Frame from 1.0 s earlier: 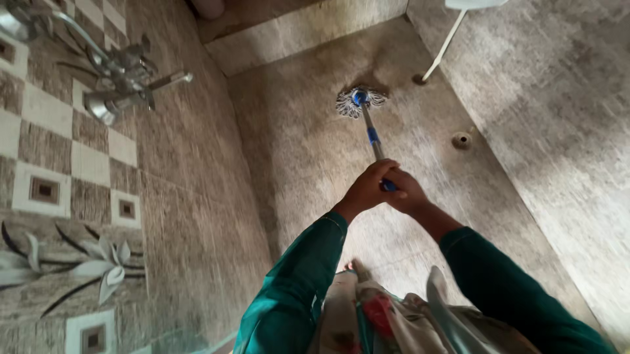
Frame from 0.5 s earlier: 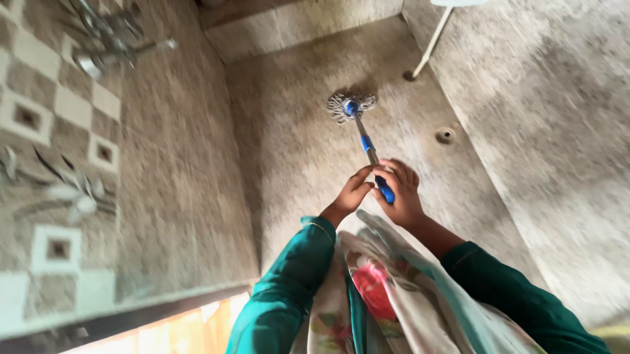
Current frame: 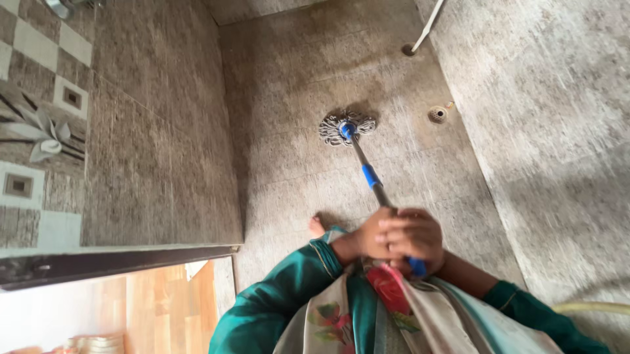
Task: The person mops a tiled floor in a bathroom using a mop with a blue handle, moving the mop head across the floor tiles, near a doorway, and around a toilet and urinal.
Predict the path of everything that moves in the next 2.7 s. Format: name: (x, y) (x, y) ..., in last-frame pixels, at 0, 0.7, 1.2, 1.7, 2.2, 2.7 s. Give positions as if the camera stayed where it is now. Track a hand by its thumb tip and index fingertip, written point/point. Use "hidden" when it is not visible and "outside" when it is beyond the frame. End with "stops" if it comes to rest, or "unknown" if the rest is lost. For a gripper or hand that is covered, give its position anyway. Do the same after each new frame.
string mop with blue and steel handle: (368, 172) (367, 81) (363, 117) (404, 197) (408, 131) (354, 82)
left hand: (413, 249)/(414, 241) (391, 152)/(396, 129) (393, 188)/(397, 172) (451, 277)/(458, 247) (447, 215)/(447, 202) (374, 158)/(375, 147)
right hand: (395, 265)/(389, 242) (384, 147)/(380, 130) (382, 195)/(384, 182) (437, 274)/(443, 272) (441, 211)/(447, 203) (366, 161)/(363, 140)

